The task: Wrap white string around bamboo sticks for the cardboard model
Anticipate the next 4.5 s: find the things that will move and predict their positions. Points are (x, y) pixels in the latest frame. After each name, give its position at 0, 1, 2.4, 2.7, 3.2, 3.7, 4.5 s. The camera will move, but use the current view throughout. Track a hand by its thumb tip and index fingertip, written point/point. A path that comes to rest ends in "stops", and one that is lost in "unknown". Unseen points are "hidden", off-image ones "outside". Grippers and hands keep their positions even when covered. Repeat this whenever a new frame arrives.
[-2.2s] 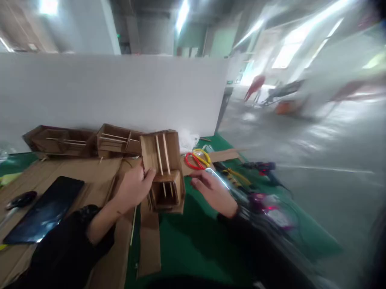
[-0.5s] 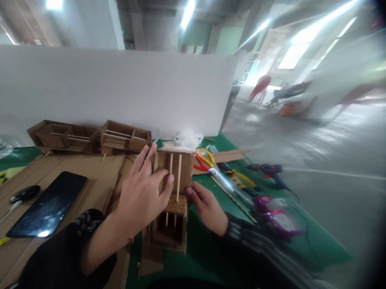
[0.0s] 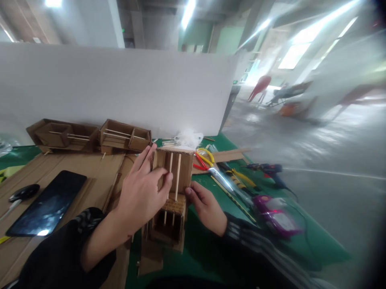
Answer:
cardboard cabin model with two stick bars: (172, 197) (172, 198) (123, 151) (123, 149) (133, 152) stops
loose bundle of white string: (188, 137) (188, 137) (188, 137) (188, 137) (183, 134) (183, 149) (184, 184)
left hand: (169, 174)/(166, 178) (169, 175)/(168, 176) (118, 164)/(117, 160) (119, 162)/(117, 158) (120, 176)/(114, 166) (127, 177)/(119, 177) (188, 211)/(187, 206)
right hand: (186, 188)/(185, 196) (187, 188)/(187, 197) (195, 157)/(196, 154) (180, 150)/(185, 133) (185, 142)/(186, 138) unknown

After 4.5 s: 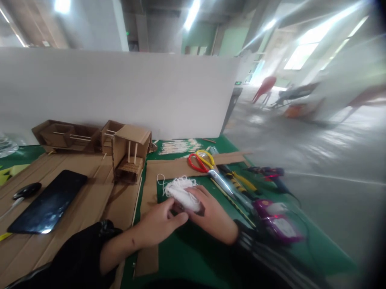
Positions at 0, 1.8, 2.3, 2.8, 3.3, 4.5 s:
bamboo stick wrapped in white string: (183, 198) (164, 208) (182, 213) (185, 196) (180, 204) (178, 206)
loose bundle of white string: (179, 186) (186, 199) stops
left hand: (185, 214)/(185, 208) (157, 187)/(163, 188) (165, 200)/(169, 206) (171, 214)/(169, 229) (174, 208)/(176, 210) (173, 209)/(174, 209)
right hand: (188, 209)/(184, 190) (187, 246)/(184, 249) (211, 215)/(208, 219) (225, 206)/(221, 206) (223, 206)/(219, 218) (216, 221)/(212, 224)

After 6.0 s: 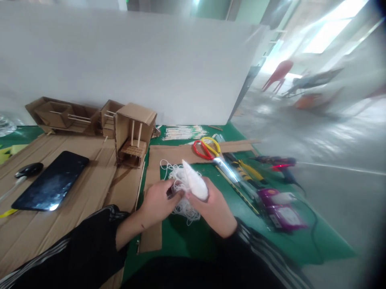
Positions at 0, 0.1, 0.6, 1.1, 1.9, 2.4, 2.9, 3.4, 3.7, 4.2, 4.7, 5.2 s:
bamboo stick wrapped in white string: (195, 181) (196, 181) (199, 180) (203, 178) (223, 176) (205, 180) (196, 183) (202, 181) (208, 180) (211, 179) (232, 180) (283, 178)
loose bundle of white string: (183, 194) (183, 195) (185, 198) (188, 196) (190, 187) (184, 189) (181, 187) (181, 191) (182, 190) (184, 189) (187, 188) (188, 188)
left hand: (183, 190)/(181, 185) (183, 190)/(182, 191) (181, 188)/(183, 194) (177, 193)/(181, 192) (169, 183)/(168, 180) (176, 187)/(176, 187) (182, 194)/(180, 190) (177, 189)/(175, 189) (169, 182)/(166, 187) (169, 187)/(169, 181) (166, 178)/(167, 176) (162, 182)/(164, 184)
right hand: (188, 192)/(192, 182) (188, 192)/(192, 183) (193, 193)/(193, 182) (197, 191)/(198, 181) (210, 184)/(214, 180) (191, 190)/(192, 185) (183, 194)/(186, 188) (188, 191)/(192, 187) (193, 191)/(197, 190) (195, 189)/(199, 189) (212, 187)/(214, 183) (262, 188)/(257, 175)

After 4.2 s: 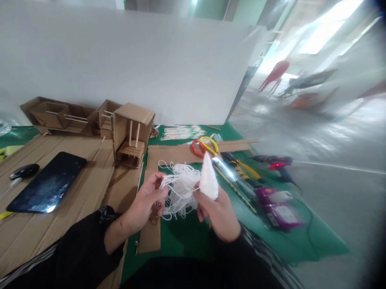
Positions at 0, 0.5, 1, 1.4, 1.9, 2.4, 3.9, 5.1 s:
bamboo stick wrapped in white string: (209, 179) (229, 179) (279, 177) (289, 180) (227, 186) (258, 179) (271, 177) (180, 172)
loose bundle of white string: (182, 189) (185, 188) (186, 188) (193, 194) stops
left hand: (167, 187)/(166, 181) (164, 178)/(165, 176) (160, 182)/(162, 184) (165, 190)/(166, 173) (194, 218)/(198, 211) (186, 212)/(199, 217) (182, 229)/(180, 230) (165, 174)/(173, 194)
right hand: (193, 189)/(197, 188) (210, 187)/(211, 182) (259, 187)/(254, 174) (268, 190)/(263, 178) (216, 201)/(208, 188) (241, 187)/(239, 176) (243, 188)/(240, 174) (227, 192)/(222, 187)

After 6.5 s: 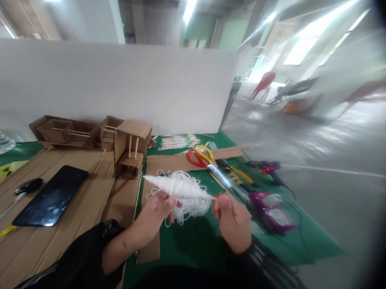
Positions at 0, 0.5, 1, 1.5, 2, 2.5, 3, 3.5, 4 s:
bamboo stick wrapped in white string: (176, 188) (175, 191) (174, 192) (171, 191) (170, 196) (193, 146) (195, 130) (195, 130) (196, 132)
left hand: (174, 195)/(179, 204) (174, 199)/(185, 222) (174, 198)/(182, 219) (171, 190)/(168, 184) (174, 196)/(166, 192) (186, 220)/(183, 191) (181, 218)/(182, 203) (176, 221)/(180, 208) (177, 218)/(181, 205)
right hand: (222, 195)/(218, 215) (225, 194)/(220, 216) (221, 191)/(219, 218) (215, 192)/(213, 220) (182, 208)/(179, 182) (199, 152)/(195, 140) (196, 132)/(198, 129) (197, 128)/(199, 124) (193, 182)/(189, 176)

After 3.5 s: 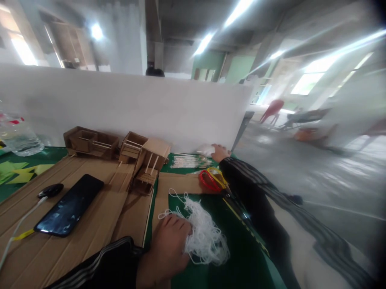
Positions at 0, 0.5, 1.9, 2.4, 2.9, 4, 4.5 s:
loose bundle of white string: (203, 234) (204, 233) (216, 213) (221, 218) stops
short thin dark stick: hidden hidden hidden hidden hidden (180, 173) (200, 154)
left hand: (189, 252)/(193, 236) (190, 248)/(195, 232) (141, 257)/(148, 233) (143, 266)/(152, 250) (145, 264)/(150, 258) (146, 279)/(157, 261) (147, 278)/(159, 257)
right hand: (210, 150)/(212, 146) (209, 208)/(204, 201) (228, 221)/(226, 198) unknown

